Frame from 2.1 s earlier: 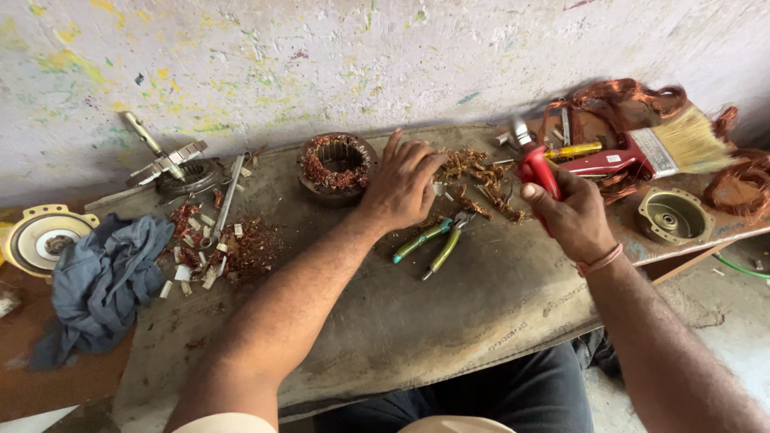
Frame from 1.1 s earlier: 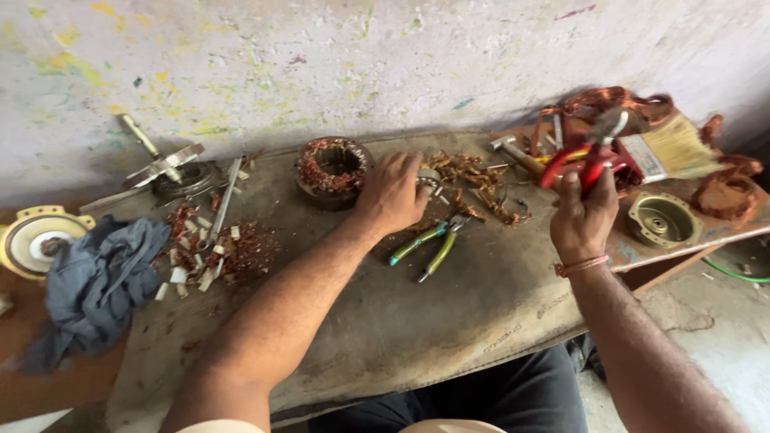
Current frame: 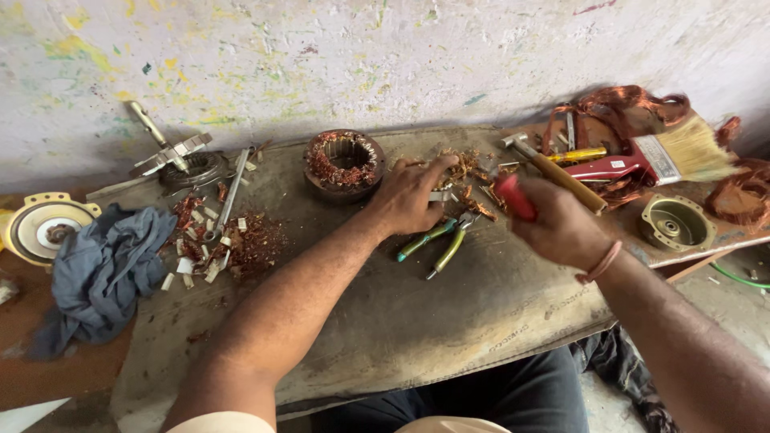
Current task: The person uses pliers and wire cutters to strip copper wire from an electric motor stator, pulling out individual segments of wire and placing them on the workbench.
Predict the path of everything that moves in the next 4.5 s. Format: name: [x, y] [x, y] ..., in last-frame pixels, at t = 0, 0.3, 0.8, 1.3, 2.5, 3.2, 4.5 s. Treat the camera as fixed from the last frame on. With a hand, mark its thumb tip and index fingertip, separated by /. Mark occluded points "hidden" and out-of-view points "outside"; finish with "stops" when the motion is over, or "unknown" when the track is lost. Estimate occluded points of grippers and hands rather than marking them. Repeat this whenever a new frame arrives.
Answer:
red-handled pliers: [510, 195] [494, 201] [483, 207] [479, 205] [471, 196] [523, 177] [469, 169]
left hand: [440, 206]/[455, 158] [437, 210]/[454, 156] [435, 210]/[456, 152] [449, 173]/[449, 158] [436, 157]/[438, 145] [435, 165]/[439, 145] [437, 201]/[447, 140]
right hand: [517, 224]/[510, 202] [522, 225]/[506, 209] [503, 223]/[502, 220] [483, 226]/[489, 217] [481, 220]/[487, 217] [533, 187]/[540, 184] [453, 189]/[463, 170]

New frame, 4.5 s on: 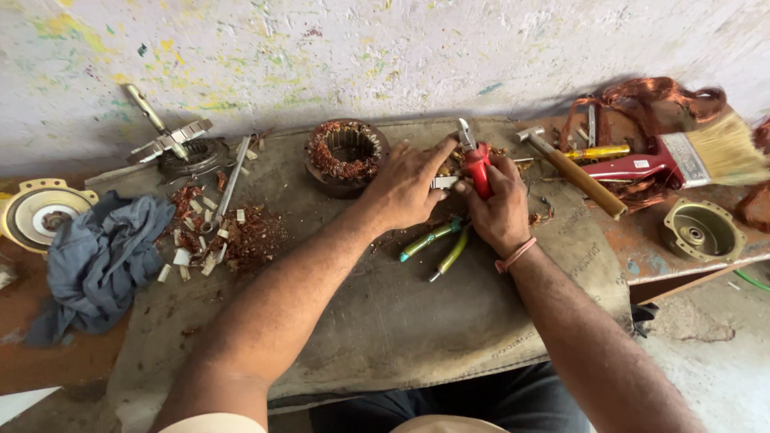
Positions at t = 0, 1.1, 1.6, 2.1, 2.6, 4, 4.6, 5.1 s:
red-handled pliers: [476, 165] [505, 196] [503, 193] [500, 191] [501, 185] [492, 201] stops
left hand: [442, 197]/[453, 133] [437, 191]/[477, 149] [435, 198]/[482, 149] [463, 197]/[474, 147] [460, 180]/[472, 137] [437, 157]/[442, 156] [441, 159]/[445, 159] [434, 155]/[438, 158]
right hand: [458, 186]/[470, 166] [532, 217]/[511, 200] [533, 210]/[524, 202] [512, 210]/[522, 206] [514, 218]/[530, 207] [501, 222]/[512, 221] [528, 229]/[520, 218] [492, 221]/[507, 216]

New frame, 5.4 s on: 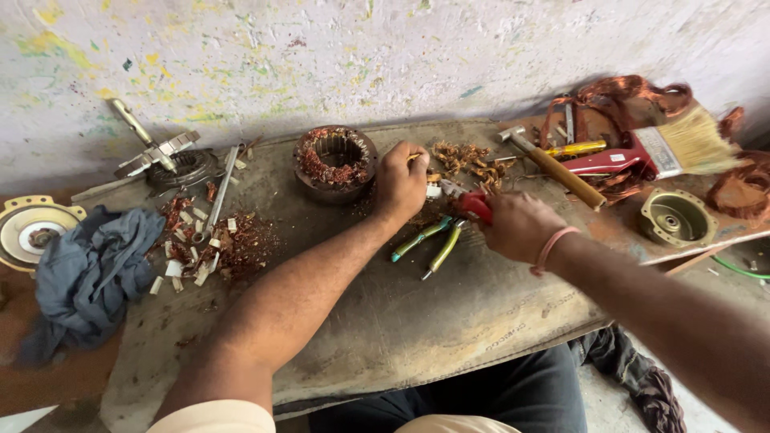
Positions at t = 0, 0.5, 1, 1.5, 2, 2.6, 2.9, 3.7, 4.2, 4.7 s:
red-handled pliers: [472, 204] [478, 195] [476, 196] [470, 201] [477, 197] [480, 175] [503, 192] [530, 193] stops
small silver stator with copper windings: [425, 179] [424, 177] [423, 176] [424, 177] [428, 176] [428, 177] [429, 178] [451, 147] [442, 153] [433, 162]
left hand: [423, 154]/[424, 156] [429, 158]/[431, 159] [425, 154]/[428, 157] [426, 154]/[424, 155] [433, 154]/[431, 156] [434, 155]/[431, 159] [433, 149]/[434, 150] [431, 140]/[415, 125] [442, 153]/[444, 129] [424, 138]/[436, 129]
right hand: [485, 223]/[491, 221] [510, 213]/[500, 210] [478, 218]/[493, 212] [483, 223]/[490, 214] [483, 205]/[491, 199] [508, 178]/[503, 157] [501, 220]/[508, 175] [473, 151]/[474, 143] [461, 169]/[467, 147] [442, 192]/[451, 157]

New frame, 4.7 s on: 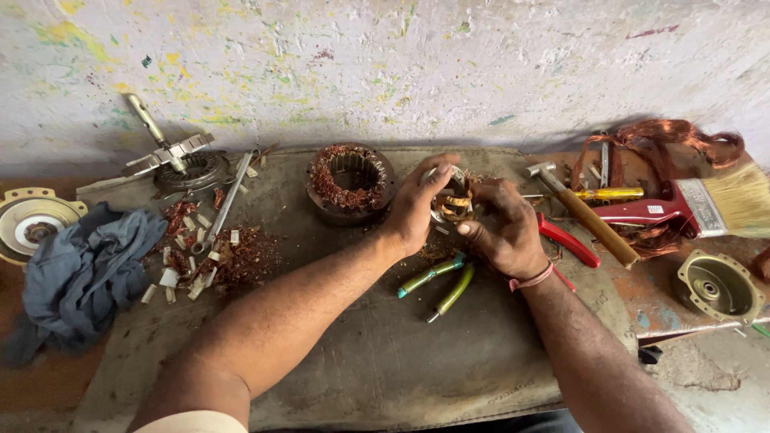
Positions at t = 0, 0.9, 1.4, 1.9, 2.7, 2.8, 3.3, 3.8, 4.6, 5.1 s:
small silver stator with copper windings: [450, 196] [450, 203] [453, 202] [453, 204] [451, 199] [453, 199] [449, 191] [455, 199] [462, 211] [464, 207]
left hand: [444, 171]/[457, 161] [443, 170]/[460, 175] [443, 169]/[460, 181] [448, 174]/[449, 185] [432, 162]/[442, 174] [431, 162]/[442, 174] [424, 157]/[445, 172] [437, 173]/[456, 183] [453, 188]/[446, 194] [448, 184]/[457, 193]
right hand: [456, 230]/[470, 193] [452, 244]/[476, 218] [464, 214]/[473, 202] [457, 225]/[464, 221] [458, 227]/[480, 241] [464, 225]/[475, 242] [457, 232]/[475, 188] [461, 225]/[471, 198] [483, 202]/[488, 215] [490, 204]/[489, 205]

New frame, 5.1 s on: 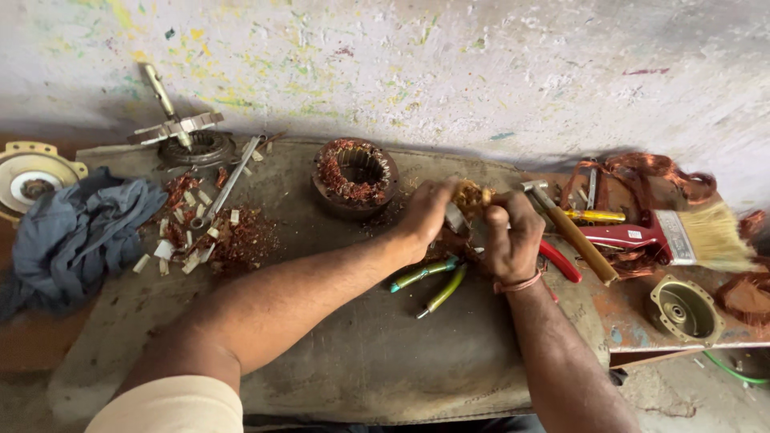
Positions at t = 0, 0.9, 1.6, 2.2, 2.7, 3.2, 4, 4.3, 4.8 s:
red-handled pliers: [546, 254] [546, 254] [546, 254] [546, 254] [527, 237] [523, 239] [506, 254] [495, 257] [492, 253]
small silver stator with copper windings: [464, 206] [461, 203] [453, 195] [454, 192] [452, 199] [451, 209] [450, 214] stops
left hand: [451, 182]/[457, 193] [451, 180]/[455, 194] [429, 170]/[447, 182] [472, 187]/[444, 168] [466, 196]/[460, 180] [463, 197]/[460, 189] [464, 206]/[462, 194] [465, 209]/[461, 200] [465, 216]/[463, 200]
right hand: [493, 204]/[490, 206] [454, 238]/[466, 182] [446, 228]/[486, 183] [461, 218]/[470, 199] [513, 245]/[537, 200] [525, 256]/[534, 234] [520, 283]/[522, 269] [500, 285]/[508, 280] [495, 278]/[502, 272]

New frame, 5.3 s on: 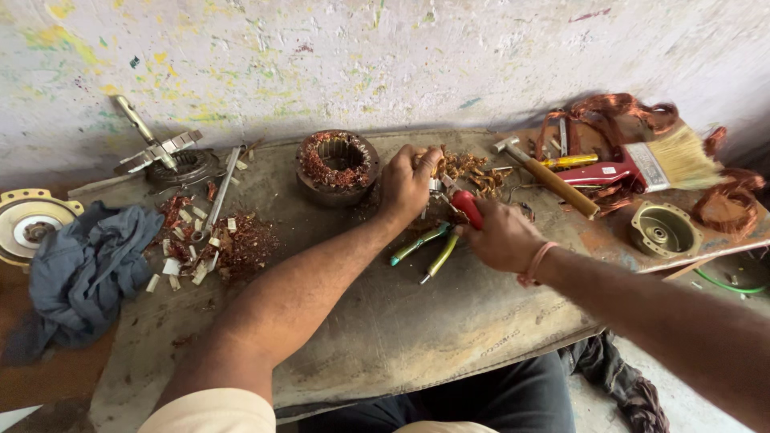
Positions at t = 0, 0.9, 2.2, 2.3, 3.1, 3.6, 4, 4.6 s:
red-handled pliers: [464, 203] [466, 210] [495, 215] [492, 214] [481, 215] [476, 201] stops
small silver stator with copper windings: [428, 174] [428, 178] [434, 186] [435, 188] [440, 192] [435, 179] stops
left hand: [434, 151]/[431, 160] [440, 160]/[433, 163] [444, 167]/[445, 165] [445, 169]/[446, 166] [453, 181]/[450, 175] [444, 156]/[435, 168] [451, 168]/[445, 169] [445, 159]/[439, 172]
right hand: [461, 231]/[467, 218] [466, 235]/[469, 222] [509, 244]/[510, 225] [506, 243]/[506, 226] [501, 239]/[497, 232] [499, 226]/[502, 216] [510, 235]/[490, 216] [490, 225]/[496, 220]

